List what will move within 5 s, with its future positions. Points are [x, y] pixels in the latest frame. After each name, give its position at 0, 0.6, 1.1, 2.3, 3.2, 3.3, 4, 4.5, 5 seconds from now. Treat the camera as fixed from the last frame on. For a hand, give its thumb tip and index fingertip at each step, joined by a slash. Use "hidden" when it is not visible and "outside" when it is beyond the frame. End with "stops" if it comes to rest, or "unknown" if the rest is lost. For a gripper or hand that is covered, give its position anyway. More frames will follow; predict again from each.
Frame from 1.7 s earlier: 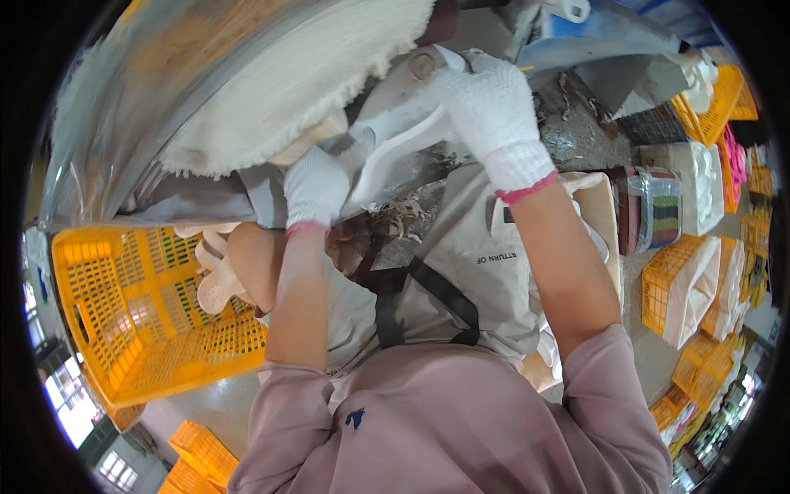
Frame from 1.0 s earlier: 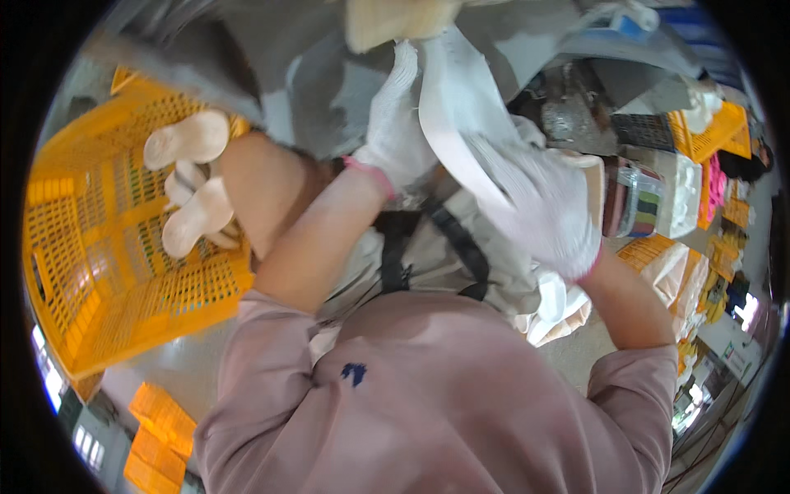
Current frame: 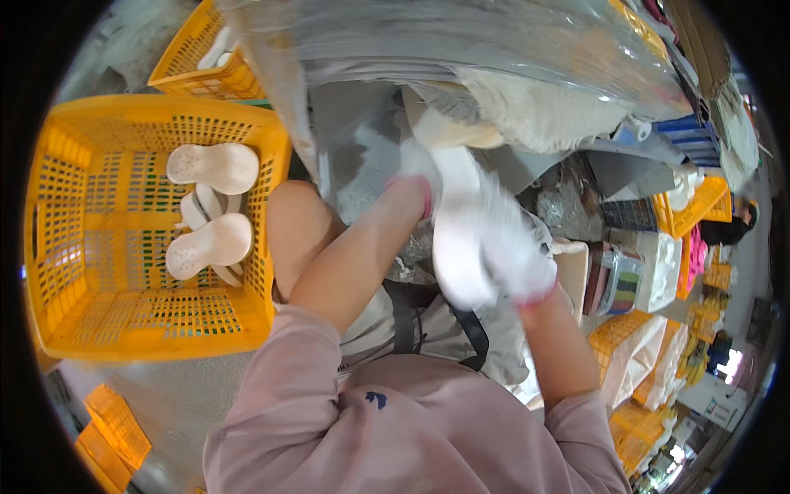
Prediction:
white shoe sole: [459, 222] [461, 223] [456, 223] [448, 202] [572, 299] [564, 285] hidden hidden hidden
white shoe sole: [210, 246] [210, 246] [210, 246] [210, 246] [210, 246] [210, 246] [205, 239] [484, 241] [560, 210]
left hand: [436, 111]/[461, 124] [447, 131]/[437, 130] [421, 139]/[457, 140] [437, 136]/[459, 136] [486, 185]/[475, 203] [500, 210]/[493, 209] [219, 241]/[216, 243] [421, 228]/[439, 214] [516, 141]/[522, 135]
right hand: [454, 224]/[449, 187] [465, 219]/[453, 200] [445, 309]/[471, 274] [448, 276]/[460, 238] [548, 325]/[559, 313] [553, 306]/[559, 294] [550, 274]/[560, 262] [541, 292]/[538, 273] [566, 280]/[599, 245]

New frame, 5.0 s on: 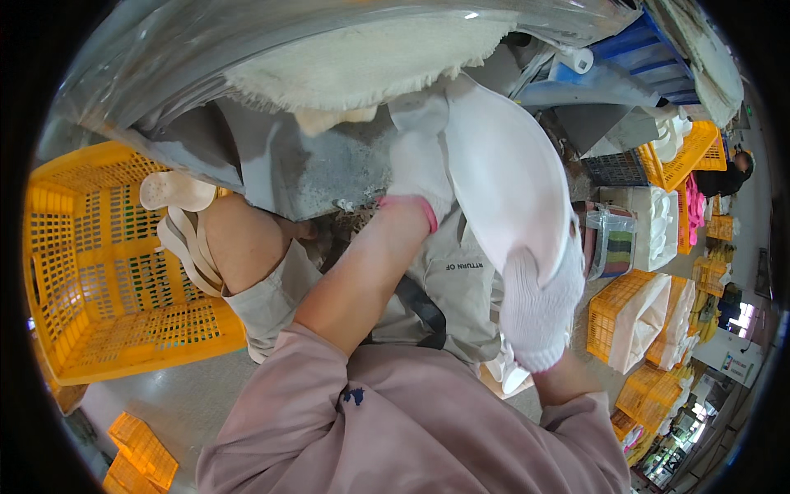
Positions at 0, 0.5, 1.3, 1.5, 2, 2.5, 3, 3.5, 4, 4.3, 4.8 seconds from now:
white shoe sole: [500, 173] [441, 125] [474, 127] [445, 106] [444, 195] [457, 121] [396, 197] [369, 149] [378, 215] [381, 206] [384, 211]
left hand: [440, 107]/[450, 99] [379, 108]/[379, 103] [438, 115]/[443, 115] [407, 112]/[391, 106] [443, 145]/[444, 133] [438, 109]/[424, 100] [368, 154]/[410, 149] [377, 126]/[374, 115] [338, 107]/[382, 112] [332, 109]/[372, 106] [332, 124]/[387, 122]
right hand: [511, 253]/[549, 207] [471, 140]/[469, 118] [473, 163]/[520, 134] [455, 112]/[484, 94] [444, 130]/[469, 112] [456, 130]/[454, 110] [420, 262]/[412, 250] [355, 182]/[370, 171] [345, 241]/[348, 173] [338, 214]/[345, 177] [368, 300]/[387, 257]

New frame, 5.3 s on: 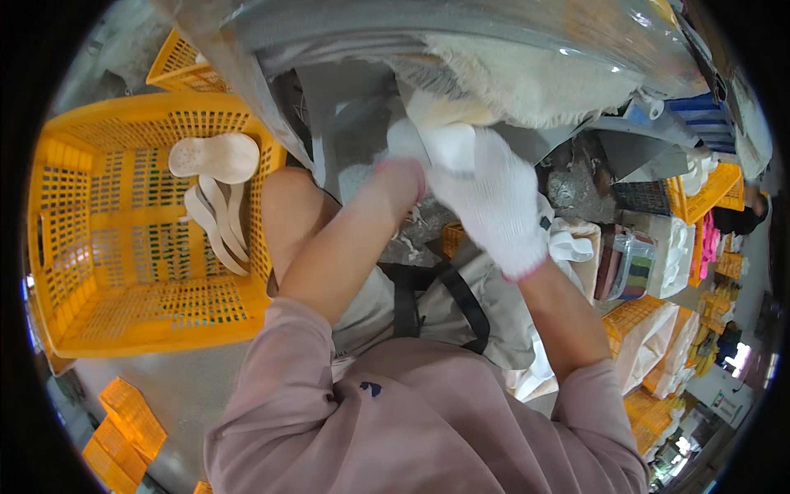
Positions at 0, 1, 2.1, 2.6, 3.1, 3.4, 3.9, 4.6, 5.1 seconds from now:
white shoe sole: [447, 146] [479, 222] hidden hidden hidden hidden hidden hidden hidden
white shoe sole: [211, 230] [211, 230] [193, 221] [170, 232] [533, 218] [577, 211] [541, 148] [473, 198] [531, 119]
left hand: [433, 97]/[443, 93] [417, 122]/[452, 122] [205, 196]/[197, 214] [134, 217]/[139, 207] [492, 168]/[505, 167] [525, 130]/[532, 123] [485, 91]/[499, 85] [479, 158]/[461, 163] [496, 125]/[479, 107]
right hand: [433, 183]/[458, 147] [513, 277]/[512, 252] [598, 336]/[600, 341] [545, 256]/[554, 230] [547, 296]/[563, 268] [564, 287]/[587, 261] [555, 195]/[577, 155] [512, 108]/[520, 117] [554, 150]/[589, 123]

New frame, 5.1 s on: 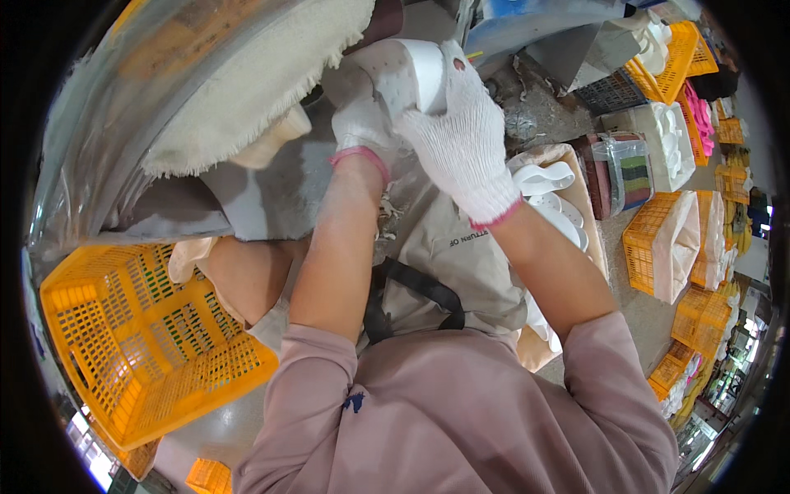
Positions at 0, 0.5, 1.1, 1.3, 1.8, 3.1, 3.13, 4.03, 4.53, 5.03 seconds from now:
white shoe sole: [397, 80] [409, 166] [413, 91] [409, 101] [380, 167] [360, 209] [362, 214] [345, 167] [335, 166] [328, 159]
left hand: [391, 100]/[372, 90] [394, 122]/[403, 115] [390, 75]/[392, 75] [389, 89]/[381, 81] [333, 153]/[376, 134] [296, 119]/[324, 113] [298, 119]/[326, 113] [317, 118]/[370, 103] [294, 121]/[322, 108] [302, 132]/[324, 112]
right hand: [415, 103]/[447, 50] [382, 113]/[412, 80] [423, 127]/[424, 115] [408, 103]/[408, 95] [441, 226]/[400, 197] [330, 219]/[328, 199] [330, 214]/[325, 197] [349, 233]/[355, 199] [312, 208]/[315, 162] [298, 206]/[314, 172]

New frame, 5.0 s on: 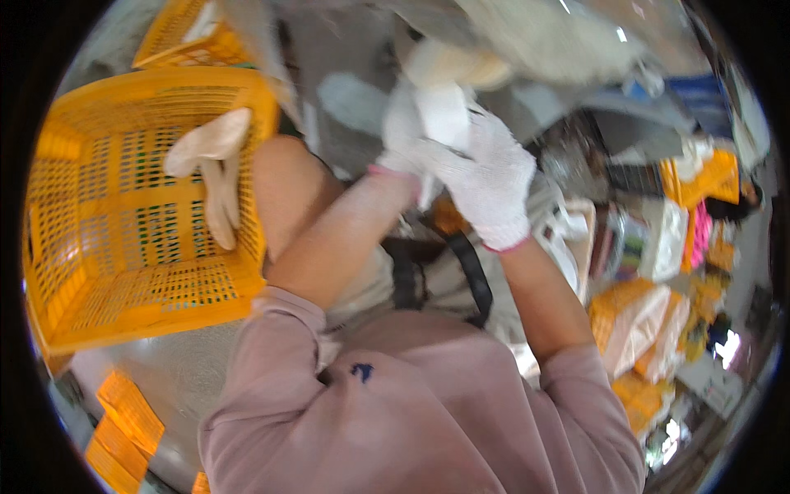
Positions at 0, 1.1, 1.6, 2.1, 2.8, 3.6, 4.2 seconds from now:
white shoe sole: [442, 117] [474, 185] [480, 207] [486, 185] [543, 308] hidden hidden
white shoe sole: [216, 206] [216, 206] [216, 206] [216, 206] [216, 206] [216, 206] [199, 211]
left hand: [414, 80]/[445, 75] [438, 104]/[458, 105] [429, 94]/[439, 94] [452, 90]/[449, 81] [471, 150]/[446, 158] [155, 183]/[143, 185] [207, 197]/[199, 207]
right hand: [411, 143]/[434, 121] [487, 287]/[489, 256] [493, 277]/[487, 242] [515, 246]/[527, 201] [540, 318]/[543, 317] [515, 260]/[520, 247] [536, 252]/[540, 235]

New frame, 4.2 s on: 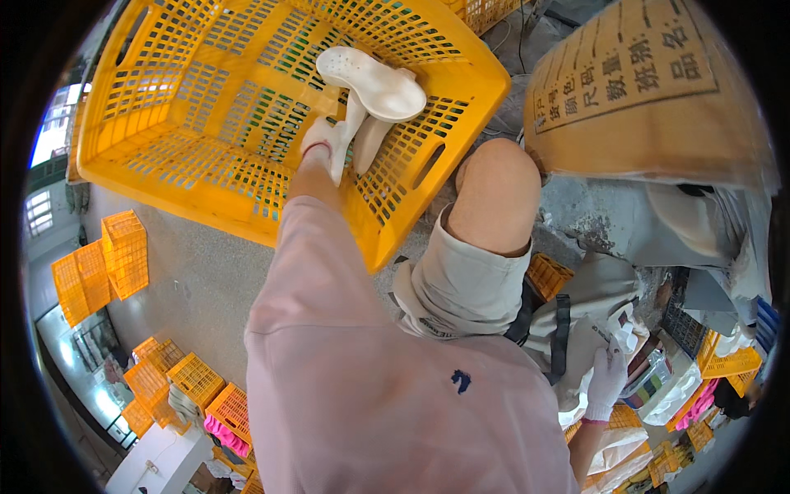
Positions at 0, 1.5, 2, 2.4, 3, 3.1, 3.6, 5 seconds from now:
white shoe sole: [346, 133] [624, 280] [657, 297] [652, 243] [591, 242] [616, 264] [645, 201] [625, 216]
left hand: [349, 123]/[331, 125] [626, 278]/[626, 257] [683, 239]/[690, 239] [665, 196]/[672, 195] [639, 250]/[625, 225] [659, 246]/[645, 246] [641, 190]/[615, 173] [640, 185]/[635, 189]
right hand: [603, 351]/[612, 340] [625, 365]/[641, 346] [655, 361]/[680, 350] [667, 305]/[696, 293] [679, 229]/[680, 224] [677, 259]/[677, 249] [692, 244]/[692, 237] [656, 293]/[672, 273]

